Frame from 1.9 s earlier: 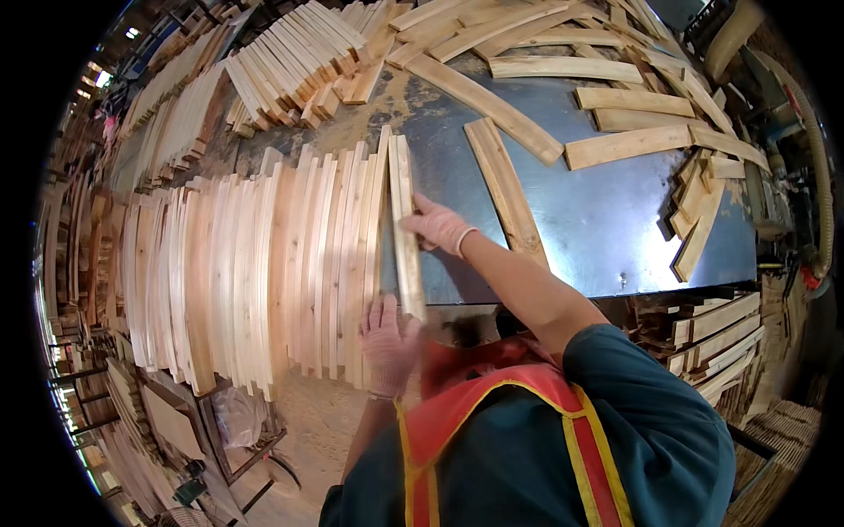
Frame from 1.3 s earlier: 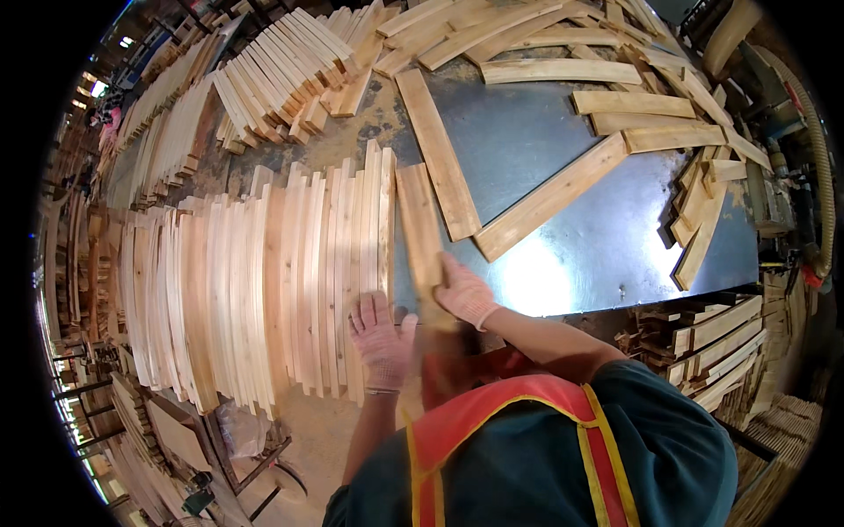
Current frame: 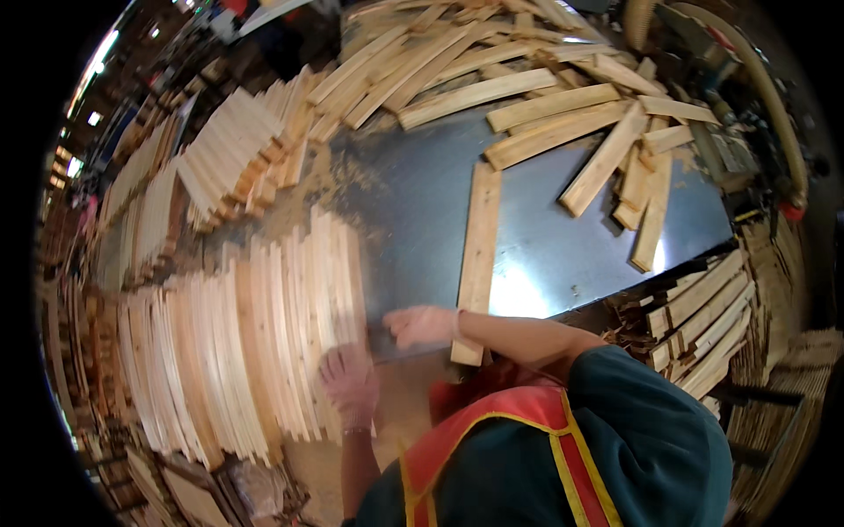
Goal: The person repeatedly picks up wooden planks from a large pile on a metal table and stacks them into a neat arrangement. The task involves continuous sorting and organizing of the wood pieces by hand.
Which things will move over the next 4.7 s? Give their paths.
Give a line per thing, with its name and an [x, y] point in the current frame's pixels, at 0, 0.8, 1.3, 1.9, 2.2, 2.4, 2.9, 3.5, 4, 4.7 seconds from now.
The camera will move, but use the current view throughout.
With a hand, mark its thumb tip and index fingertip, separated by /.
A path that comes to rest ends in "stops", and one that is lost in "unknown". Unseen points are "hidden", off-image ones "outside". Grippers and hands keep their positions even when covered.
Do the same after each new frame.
knotty reddish plank: [477, 261] [461, 248] [380, 276] [403, 226] [468, 7] outside outside hidden hidden hidden
tan wooden plank: [604, 158] [521, 201] [438, 263] hidden hidden hidden hidden hidden hidden hidden
golden wooden plank: [554, 134] [554, 134] [554, 134] [554, 134] [554, 134] [554, 134] [513, 215] [531, 223] [531, 223] [493, 227]
light wooden plank: [678, 109] [678, 109] [678, 109] [678, 109] [678, 109] [551, 113] [625, 139] [625, 139] [479, 193] hidden
light wooden plank: hidden hidden hidden [608, 114] [608, 114] [608, 114] [608, 114] [604, 166] [529, 159] hidden
left hand: [372, 367]/[343, 343] [451, 319]/[450, 302] [397, 309]/[391, 293] [417, 286]/[410, 266] [458, 286]/[452, 264] [488, 287]/[472, 264] [501, 252]/[487, 225] [389, 343]/[360, 317] [486, 248]/[478, 236] [412, 331]/[373, 311]
right hand: [406, 337]/[398, 326] [504, 258]/[506, 243] [443, 290]/[441, 260] [447, 340]/[427, 326] [506, 77]/[508, 63] [550, 114]/[553, 85] [541, 213]/[523, 194] [592, 194]/[603, 198] [521, 273]/[503, 253] [498, 237]/[488, 213]

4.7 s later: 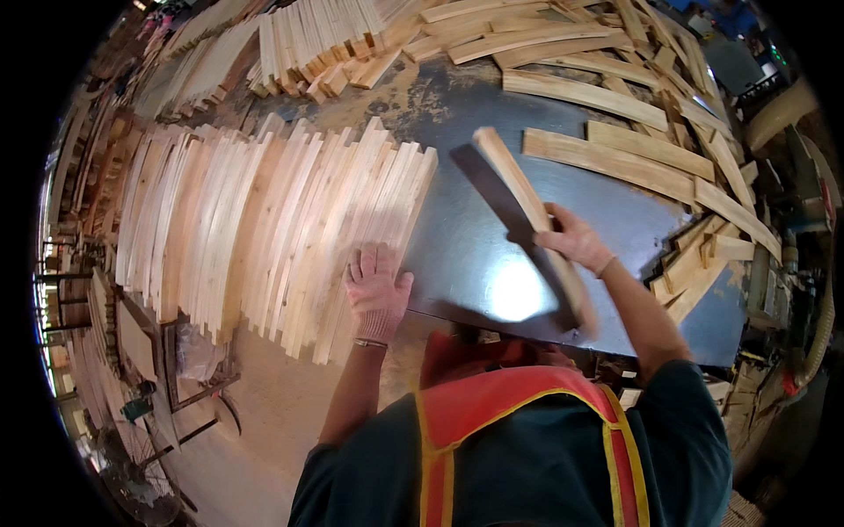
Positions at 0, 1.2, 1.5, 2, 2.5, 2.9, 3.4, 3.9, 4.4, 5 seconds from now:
golden wooden plank: [534, 224] [416, 226] hidden hidden hidden hidden hidden hidden hidden hidden
brownish wooden plank: [609, 161] [609, 161] [609, 161] [479, 226] hidden hidden hidden hidden hidden hidden
pinkish wooden plank: hidden [652, 250] [489, 143] [488, 226] [425, 222] hidden hidden hidden hidden hidden
golden wooden plank: hidden [643, 179] [643, 179] [643, 179] [573, 199] [551, 246] [475, 236] [455, 202] [670, 39] hidden
pale wooden plank: [738, 217] [738, 217] [738, 217] [738, 217] [738, 217] [658, 206] [562, 226] hidden hidden hidden
light wooden plank: hidden hidden hidden hidden [722, 206] [722, 206] [722, 206] [722, 206] [722, 206] [675, 215]
light wooden plank: hidden hidden hidden hidden hidden hidden hidden [770, 225] [770, 225] [695, 214]
left hand: [407, 281]/[381, 245] [388, 294]/[382, 263] [391, 289]/[384, 259] [407, 283]/[387, 251] [460, 279]/[451, 232] [515, 287]/[513, 237] [472, 296]/[484, 262] [461, 288]/[469, 257] [527, 284]/[532, 258] [529, 282]/[530, 232]
right hand: [535, 240]/[538, 210] [662, 263]/[647, 249] [522, 186]/[521, 143] [468, 252]/[490, 225] [584, 210]/[575, 181] [675, 217]/[672, 188] [558, 238]/[556, 226] [476, 306]/[457, 300] [657, 126]/[658, 117] [660, 230]/[654, 199]

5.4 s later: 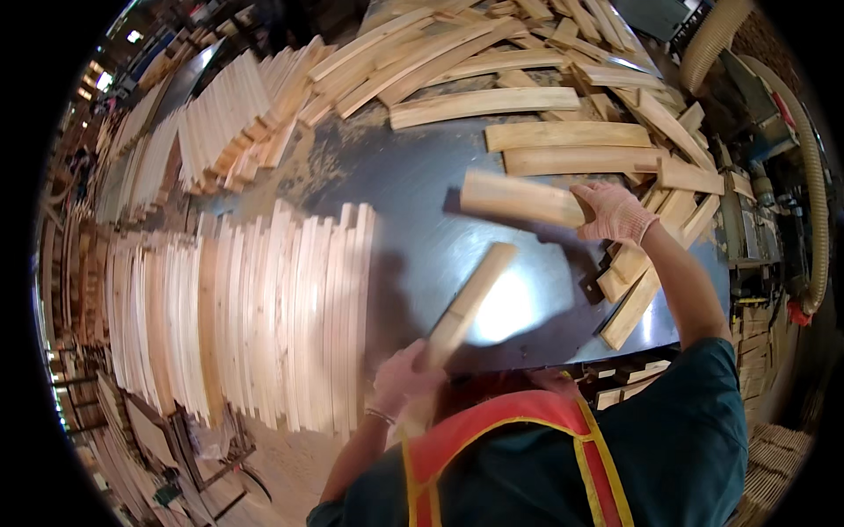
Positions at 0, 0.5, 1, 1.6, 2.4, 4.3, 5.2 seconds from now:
light wooden plank: [455, 323] [325, 332] hidden hidden hidden hidden hidden
light wooden plank: [527, 200] [378, 282] [374, 298] hidden hidden hidden hidden
long cream plank: [484, 103] [484, 103] [475, 110] [519, 12] hidden hidden hidden
yellowish wooden plank: [567, 136] [567, 136] [567, 136] [567, 136] [472, 274] hidden hidden
left hand: [441, 365]/[426, 342] [391, 342]/[362, 318] [371, 346]/[351, 323] [366, 344]/[346, 329] [380, 345]/[345, 325] [326, 334]/[316, 302] [300, 412]/[309, 412]
right hand: [579, 235]/[572, 194] [394, 332]/[392, 326] [543, 116]/[541, 87] [557, 63]/[562, 57] [465, 265]/[470, 255] [414, 335]/[412, 293] [411, 313]/[417, 291]

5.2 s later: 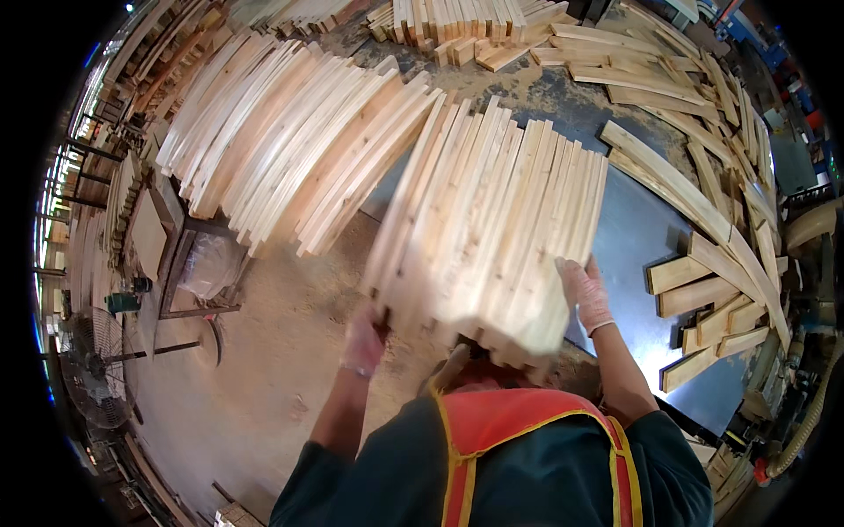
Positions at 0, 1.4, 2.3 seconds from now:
bundle of wooden planks: [488, 231] outside outside
pale wooden plank: [653, 178] [653, 178] [508, 168]
left hand: [365, 298]/[374, 303] outside [492, 170]/[509, 127]
right hand: [567, 264]/[571, 250] [497, 9]/[502, 16] [570, 151]/[572, 127]

